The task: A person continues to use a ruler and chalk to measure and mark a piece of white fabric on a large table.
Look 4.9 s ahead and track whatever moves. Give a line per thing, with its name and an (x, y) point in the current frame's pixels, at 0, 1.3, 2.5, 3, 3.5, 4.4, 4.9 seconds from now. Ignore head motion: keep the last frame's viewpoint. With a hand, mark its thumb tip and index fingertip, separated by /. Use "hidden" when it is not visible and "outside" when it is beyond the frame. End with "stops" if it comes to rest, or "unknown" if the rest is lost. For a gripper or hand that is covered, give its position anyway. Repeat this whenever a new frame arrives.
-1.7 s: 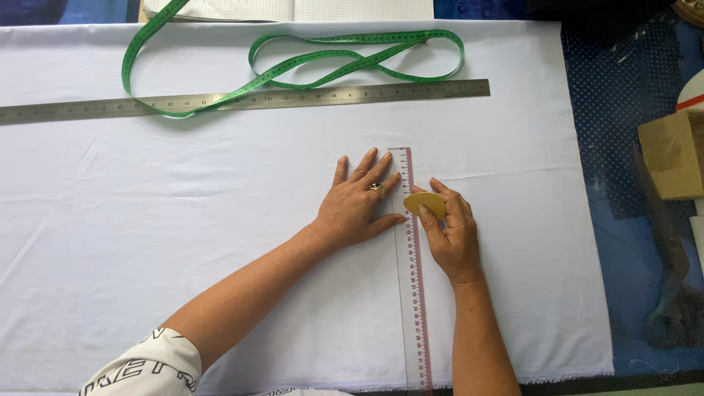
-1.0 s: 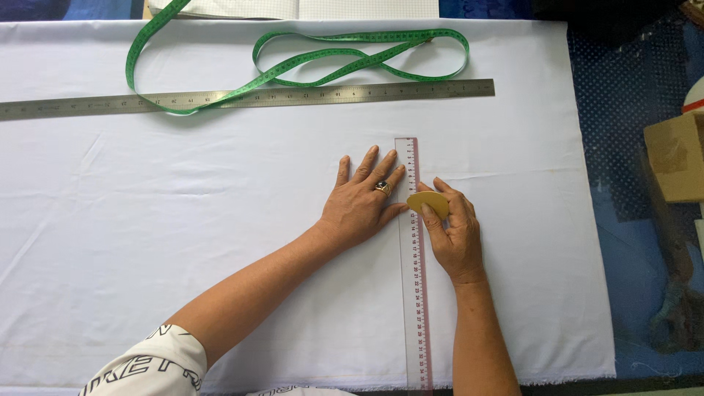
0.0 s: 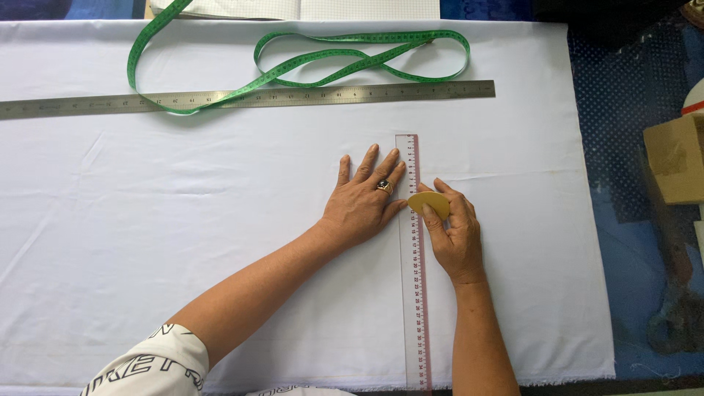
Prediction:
yellow tailor's chalk: (429, 205) (429, 204) (429, 205) (428, 204) (459, 153) (428, 129) (497, 308)
left hand: (406, 208)/(403, 170) (408, 210)/(403, 170) (411, 209)/(402, 170) (410, 209)/(402, 170) (410, 207)/(404, 170) (401, 200)/(390, 151) (400, 197)/(388, 148)
right hand: (425, 210)/(427, 209) (426, 211)/(427, 208) (427, 210)/(428, 208) (427, 210)/(428, 208) (451, 163)/(459, 160) (431, 132)/(429, 130) (495, 318)/(503, 315)

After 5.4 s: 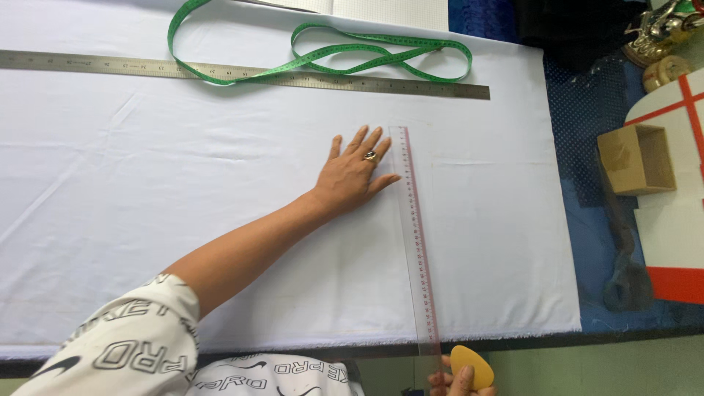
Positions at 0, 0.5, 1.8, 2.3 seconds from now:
clear plastic ruler with red edge: (416, 259) (259, 245) (298, 212) (269, 215)
yellow tailor's chalk: (444, 282) (390, 290) (356, 211) (336, 214)
green measuring tape: (324, 52) (324, 52) (341, 54) (329, 90)
left hand: (395, 182)/(386, 145) (181, 263)/(157, 225) (232, 80)/(235, 89) (222, 156)/(221, 139)

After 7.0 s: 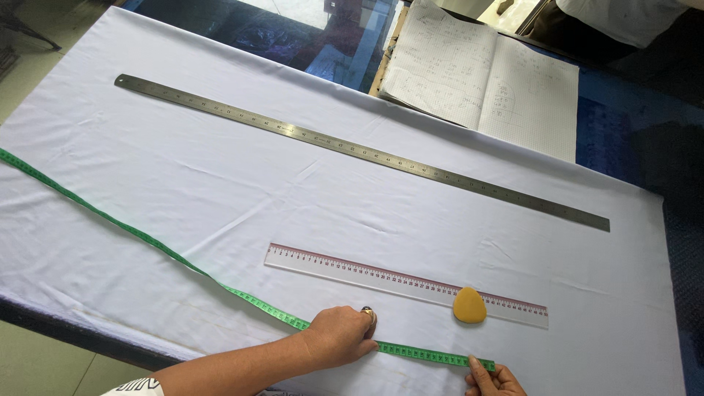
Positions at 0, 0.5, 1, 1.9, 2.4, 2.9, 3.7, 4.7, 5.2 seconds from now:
green measuring tape: (225, 288) (227, 287) (227, 287) (446, 386) outside outside outside (322, 360) (325, 331)
left hand: (374, 350)/(363, 341) (375, 349)/(363, 342) (375, 349)/(362, 340) outside/(441, 392) outside outside outside (308, 362)/(304, 354) (316, 329)/(313, 320)

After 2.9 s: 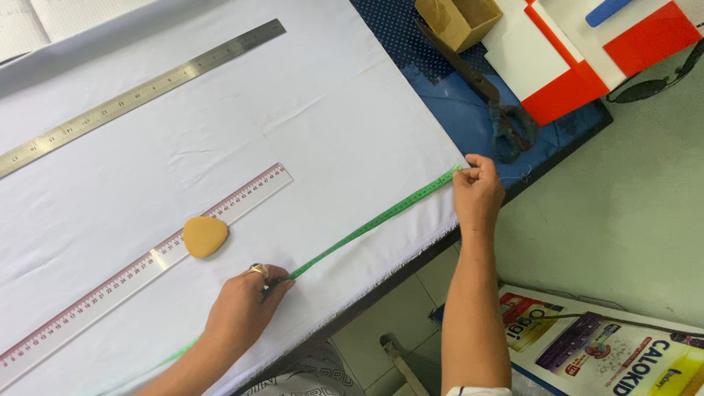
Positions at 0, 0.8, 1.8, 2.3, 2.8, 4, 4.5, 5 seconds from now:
yellow tailor's chalk: (205, 235) (205, 235) (205, 235) (205, 235) (205, 235) outside outside outside
green measuring tape: (299, 272) (306, 266) outside outside outside outside outside outside
left hand: (289, 288)/(285, 286) (290, 281)/(290, 284) outside outside outside outside outside outside

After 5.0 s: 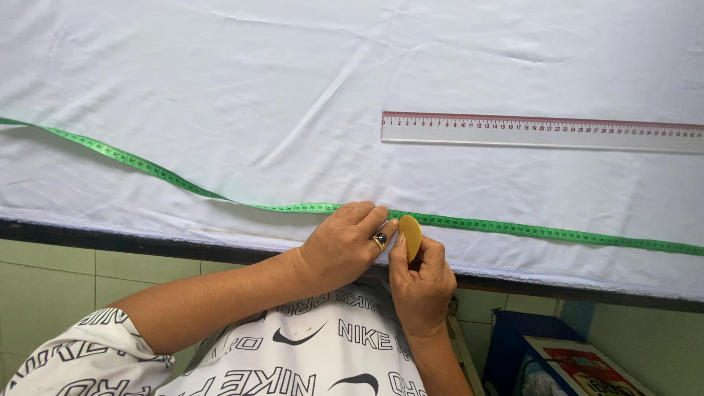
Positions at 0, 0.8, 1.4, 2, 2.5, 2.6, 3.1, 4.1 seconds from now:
clear plastic ruler with red edge: (561, 132) (561, 132) (561, 132) (561, 132) (561, 132) (561, 132) (547, 119) (616, 65)
yellow tailor's chalk: (409, 236) (443, 243) (433, 244) (391, 236) (519, 194) (524, 177) (533, 182) (533, 182)
green measuring tape: (394, 215) (388, 214) (388, 215) (382, 214) (398, 215) (387, 214) (501, 225) (555, 224)
left hand: (389, 234)/(392, 227) (383, 234)/(389, 226) (375, 232)/(375, 230) (373, 228)/(368, 237) (369, 222)/(380, 215) (374, 216)/(371, 210) (446, 131)/(433, 103) (371, 185)/(369, 176)
right hand: (403, 246)/(414, 247) (435, 249)/(448, 256) (426, 248)/(438, 253) (386, 240)/(396, 248) (508, 202)/(510, 217) (511, 189)/(527, 189) outside outside

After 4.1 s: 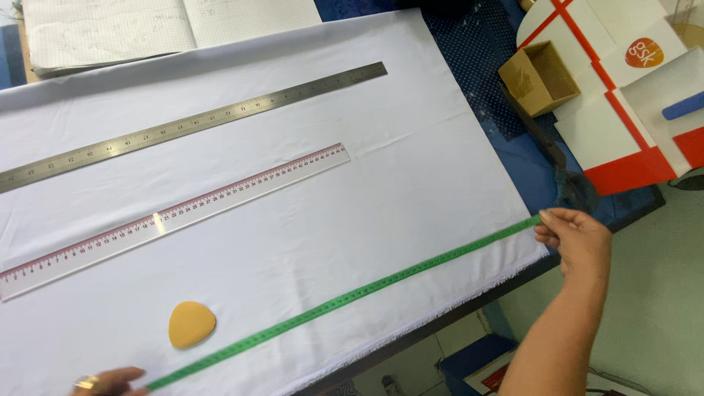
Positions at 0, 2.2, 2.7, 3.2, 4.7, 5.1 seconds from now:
yellow tailor's chalk: (191, 324) (191, 324) (191, 324) (191, 324) (90, 348) (196, 379)
green measuring tape: (286, 326) (75, 304) (62, 310) (47, 318) (43, 318) (60, 318)
left hand: (123, 379)/(124, 367) (29, 328)/(11, 324) (22, 337)/(29, 343) (12, 349)/(40, 338) (37, 345)/(40, 344) (32, 333)/(42, 326)

